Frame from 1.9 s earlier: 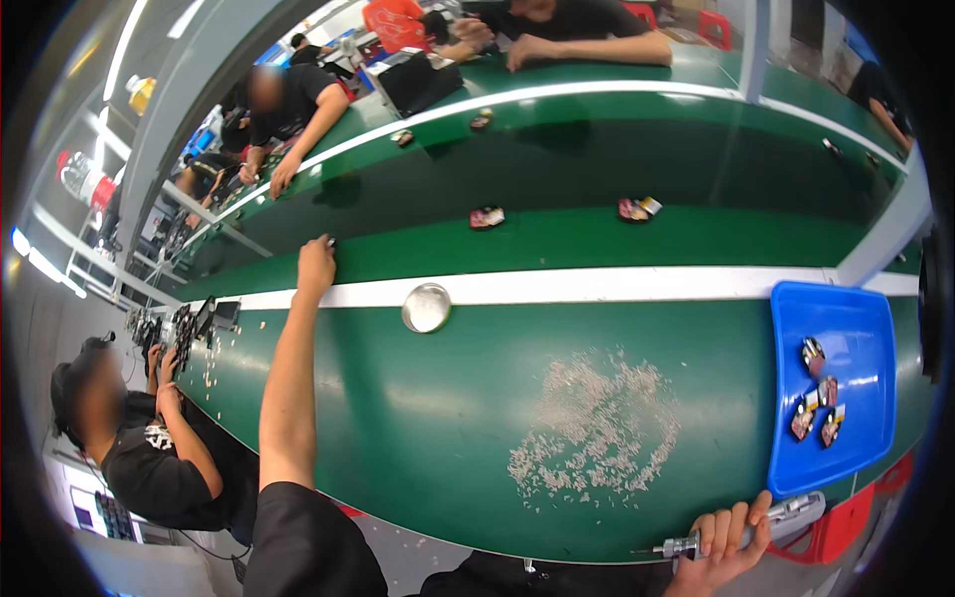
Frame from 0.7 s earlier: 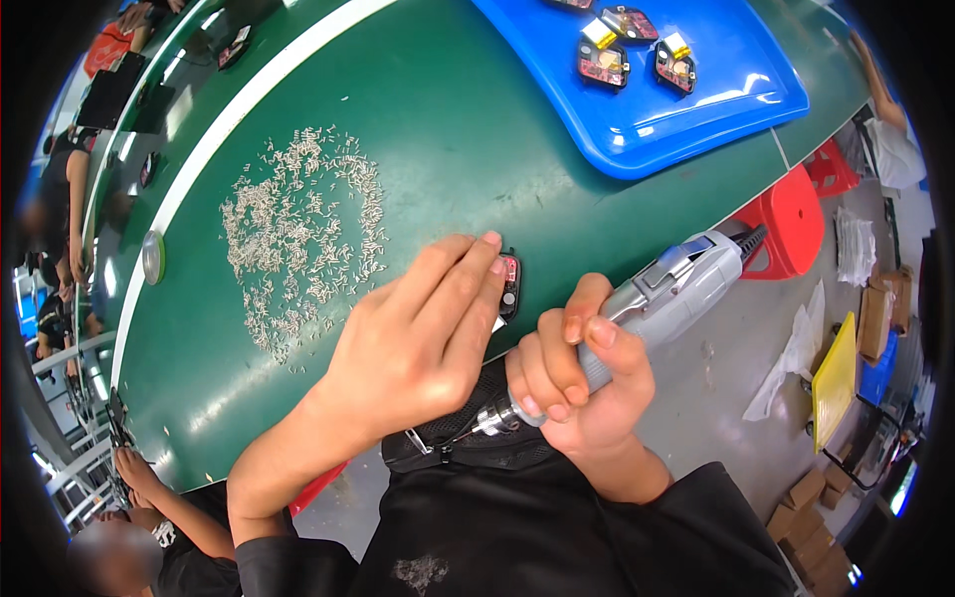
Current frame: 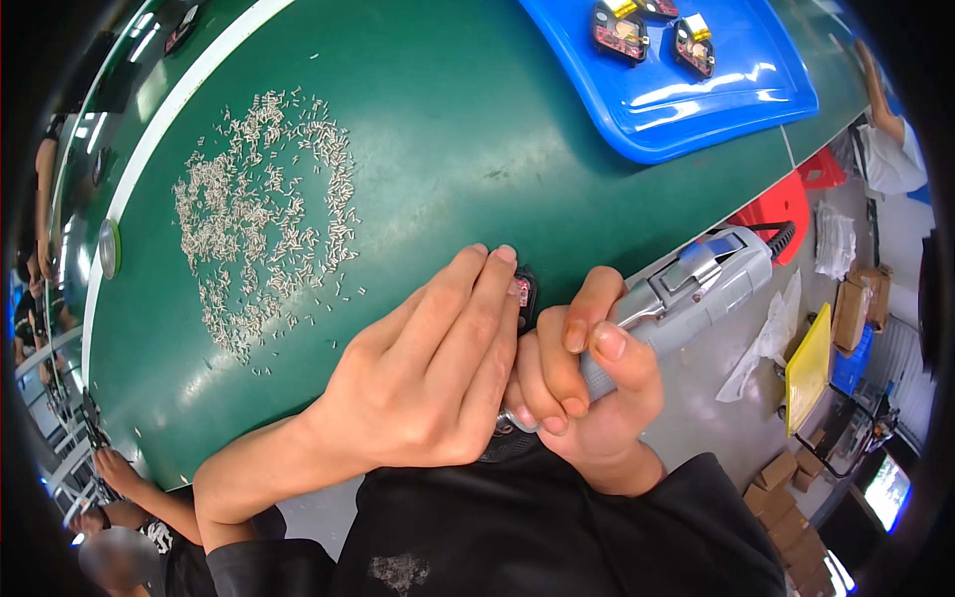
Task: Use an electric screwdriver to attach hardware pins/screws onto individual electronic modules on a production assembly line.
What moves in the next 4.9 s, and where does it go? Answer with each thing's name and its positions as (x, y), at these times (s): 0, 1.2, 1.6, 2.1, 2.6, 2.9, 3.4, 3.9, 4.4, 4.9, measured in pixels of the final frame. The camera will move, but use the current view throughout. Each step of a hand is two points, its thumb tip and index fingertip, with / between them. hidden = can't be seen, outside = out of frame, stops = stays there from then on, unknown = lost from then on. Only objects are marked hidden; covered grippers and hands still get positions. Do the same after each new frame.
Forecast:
silver electric screwdriver: (634, 331) (709, 253) (704, 276) (752, 285) (627, 238) (640, 250) (643, 253) (683, 383) (658, 434) (666, 389)
black and red electronic module: (521, 301) (532, 303) (533, 301) (225, 397) (128, 424) (128, 424) (128, 424) (128, 424) (128, 424) hidden
left hand: (480, 326)/(488, 288) (464, 327)/(485, 291) (473, 339)/(491, 291) (448, 369)/(466, 326) (164, 333)/(135, 307) (176, 239)/(171, 220) (174, 238)/(169, 233) (403, 428)/(409, 415) (415, 445)/(422, 437) (443, 408)/(436, 410)
right hand: (606, 327)/(583, 333) (838, 184)/(766, 218) (832, 227)/(746, 263) (834, 281)/(782, 236) (644, 179)/(625, 203) (658, 195)/(632, 220) (655, 213)/(627, 232) (817, 317)/(782, 353) (812, 393)/(763, 421) (772, 344)/(731, 371)

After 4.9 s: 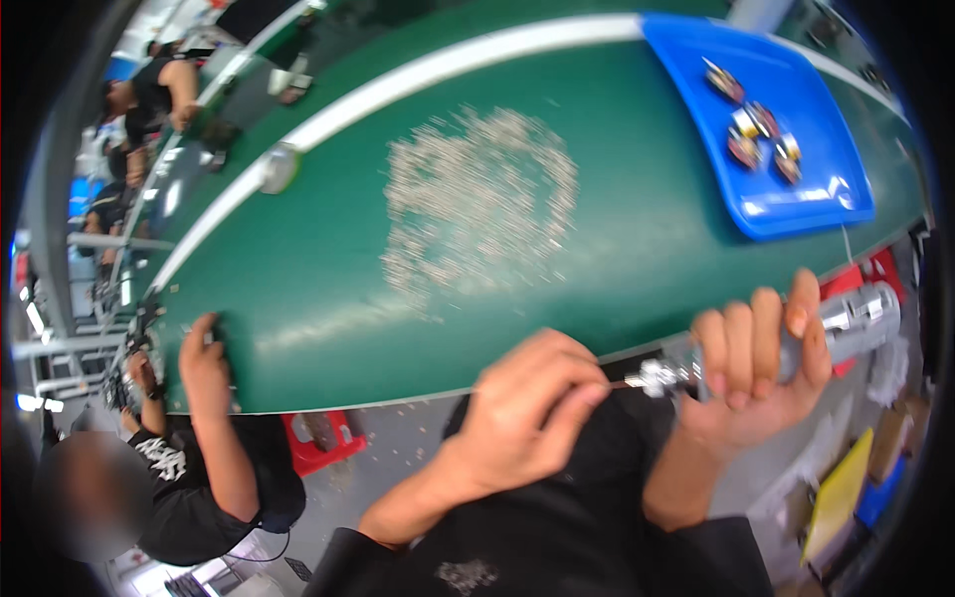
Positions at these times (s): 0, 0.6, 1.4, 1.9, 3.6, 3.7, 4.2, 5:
silver electric screwdriver: (768, 348) (744, 281) (754, 309) (760, 328) (786, 285) (784, 281) (762, 261) (748, 277)
black and red electronic module: (226, 127) (226, 127) (454, 160) (665, 245) (662, 303) (663, 303) (659, 294) (247, 299)
tiny silver screw: (609, 385) (613, 323) hidden hidden hidden hidden hidden hidden
left hand: (594, 384)/(593, 381) (231, 172)/(210, 163) (228, 144)/(220, 128) (600, 293)/(650, 244) (609, 337)/(629, 309) (612, 339)/(632, 311) (602, 344)/(631, 309) (292, 317)/(268, 278)
right hand: (822, 321)/(803, 328) (771, 248)/(760, 254) (742, 247)/(726, 259) (769, 319)/(751, 328) (860, 249)/(814, 259) (856, 244)/(812, 258) (804, 241)/(772, 260) (770, 250)/(752, 260)

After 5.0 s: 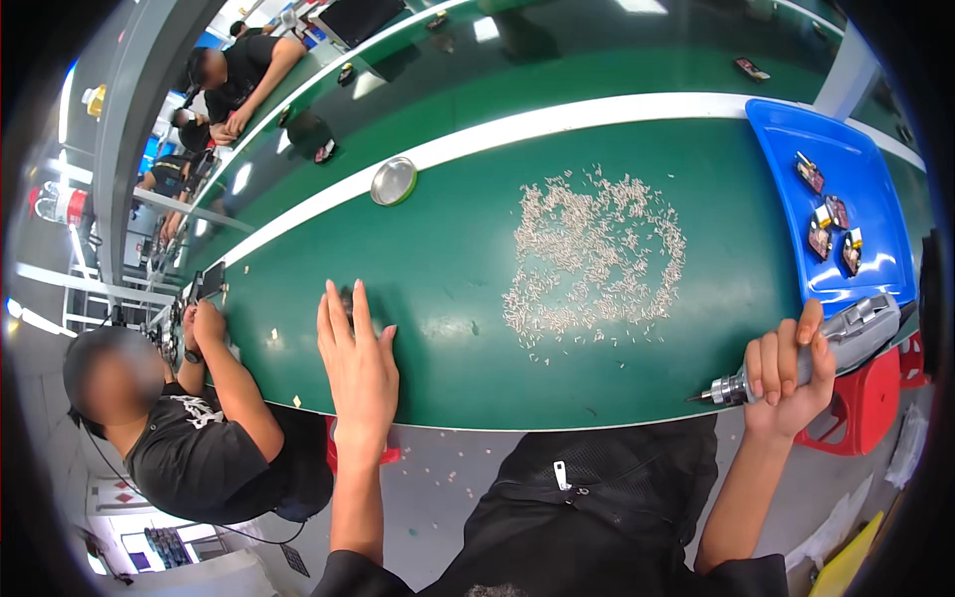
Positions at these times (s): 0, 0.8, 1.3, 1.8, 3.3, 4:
silver electric screwdriver: (803, 355) (806, 366) (801, 407) (789, 444) (802, 372) (815, 374)
black and red electronic module: (348, 304) (276, 302) hidden hidden hidden hidden
black and red electronic module: (324, 151) (324, 151) (324, 151) (324, 151) (324, 151) (299, 174)
tiny silver screw: hidden hidden hidden (649, 451) (700, 388) hidden
left hand: (387, 330)/(373, 289) (500, 221)/(500, 216) (620, 410)/(620, 412) (645, 447)/(653, 448) (330, 210)/(330, 213) (291, 186)/(291, 170)
right hand: (823, 334)/(808, 341) (819, 344)/(807, 351) (850, 373)/(835, 375) (859, 422)/(841, 424) (839, 345)/(831, 328) (836, 351)/(826, 344)

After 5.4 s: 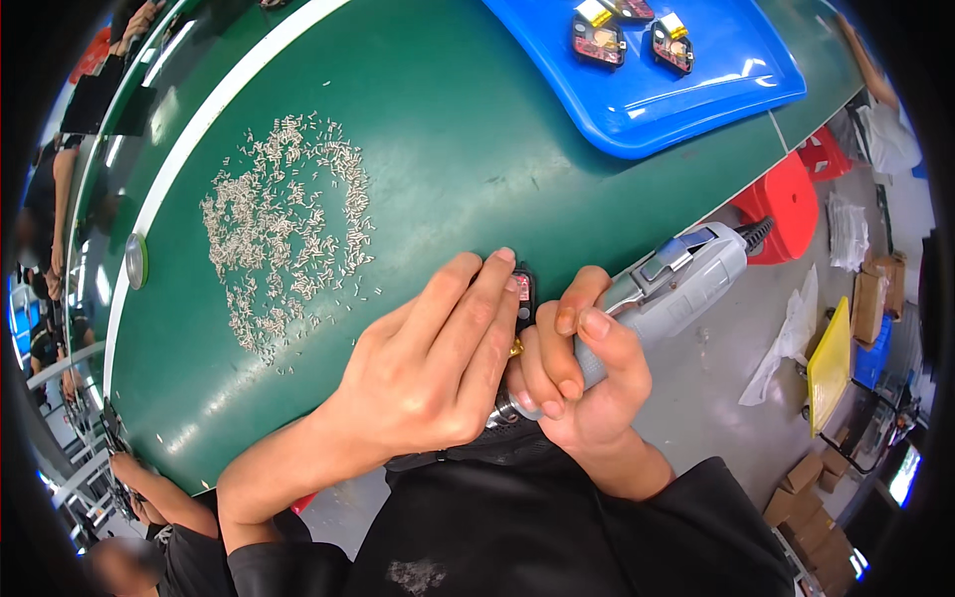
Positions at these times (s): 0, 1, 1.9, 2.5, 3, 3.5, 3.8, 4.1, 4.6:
silver electric screwdriver: (619, 325) (676, 239) (687, 216) (630, 225) (645, 231) (633, 262) (648, 347) (642, 415) (623, 416)
black and red electronic module: (519, 298) (532, 312) (241, 369) (154, 446) (154, 446) (154, 446) (154, 446) (154, 446) hidden
left hand: (477, 327)/(499, 280) (470, 336)/(495, 294) (236, 403)/(212, 373) (198, 236)/(192, 218) (190, 232)/(186, 230) (345, 379)/(343, 373) (408, 417)/(406, 407) (427, 451)/(422, 444) (426, 459)/(433, 454)
right hand: (593, 312)/(574, 323) (801, 146)/(721, 199) (696, 192)/(663, 197) (632, 190)/(611, 210) (643, 208)/(619, 224) (669, 200)/(637, 217) (757, 262)/(727, 296) (796, 377)/(757, 389) (774, 382)/(725, 400)

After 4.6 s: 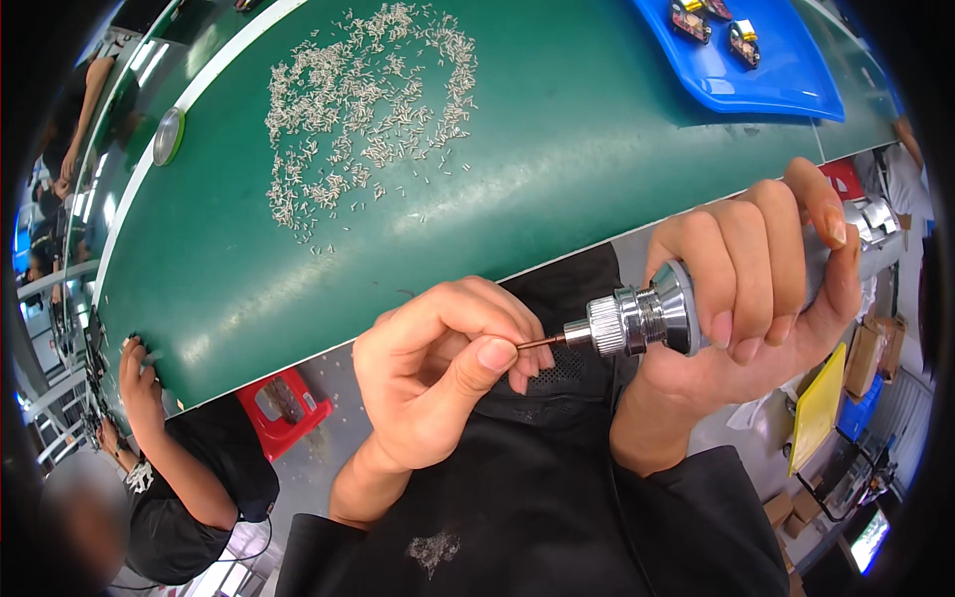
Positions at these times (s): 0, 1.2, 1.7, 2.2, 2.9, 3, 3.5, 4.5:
silver electric screwdriver: (746, 284) (711, 166) (741, 232) (717, 249) (811, 201) (806, 180) (775, 150) (813, 158)
black and red electronic module: hidden (225, 37) (613, 155) (616, 183) (621, 206) (617, 206) (614, 204) (394, 241)
tiny silver screw: (516, 346) (525, 257) (580, 323) (552, 340) hidden hidden hidden hidden
left hand: (512, 344)/(515, 344) (231, 39)/(218, 26) (543, 193)/(592, 131) (565, 203)/(586, 168) (559, 250)/(586, 196) (557, 252)/(589, 193) (562, 249)/(580, 204) (376, 280)/(370, 215)
right hand: (858, 248)/(836, 241) (724, 138)/(702, 146) (739, 222)/(720, 232) (704, 236)/(684, 248) (857, 192)/(825, 198) (870, 162)/(835, 162) (846, 117)/(810, 129) (837, 164)/(801, 149)

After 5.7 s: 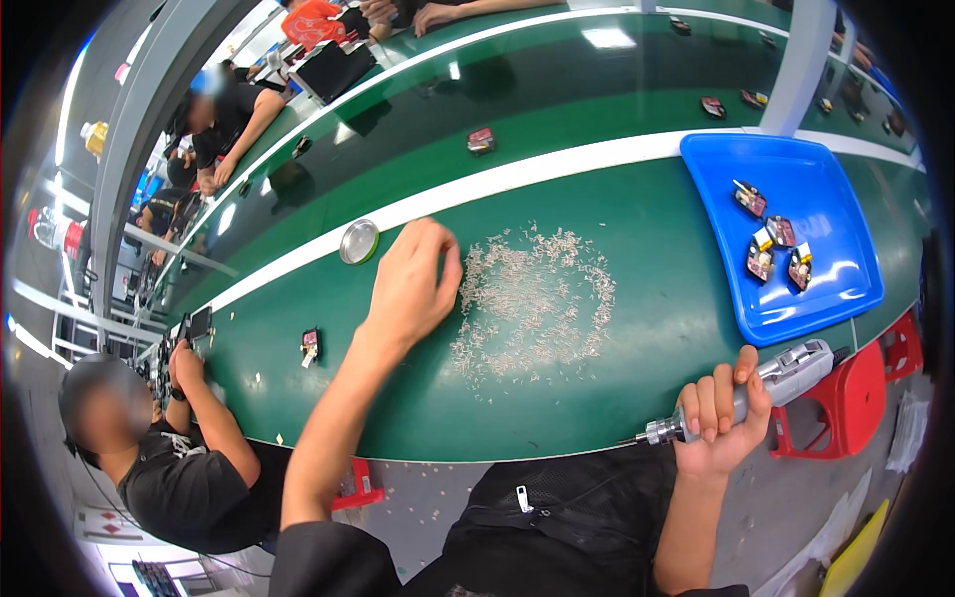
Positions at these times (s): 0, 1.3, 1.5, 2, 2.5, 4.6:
silver electric screwdriver: (742, 397) (731, 454) (738, 432) (731, 396) (745, 418) (767, 385)
black and red electronic module: (480, 140) (480, 140) (480, 140) (480, 140) (653, 330) (672, 394)
tiny silver screw: hidden (607, 464) (600, 450) (601, 429) (618, 462) hidden
left hand: (455, 256)/(454, 252) (602, 463)/(597, 459) (581, 445)/(584, 407) (423, 177)/(418, 142) (591, 339)/(635, 306) (621, 422)/(653, 398)
right hand: (760, 370)/(747, 376) (795, 430)/(772, 431) (794, 401)/(774, 400) (747, 368)/(734, 374) (750, 399)/(735, 406) (829, 343)/(791, 354)

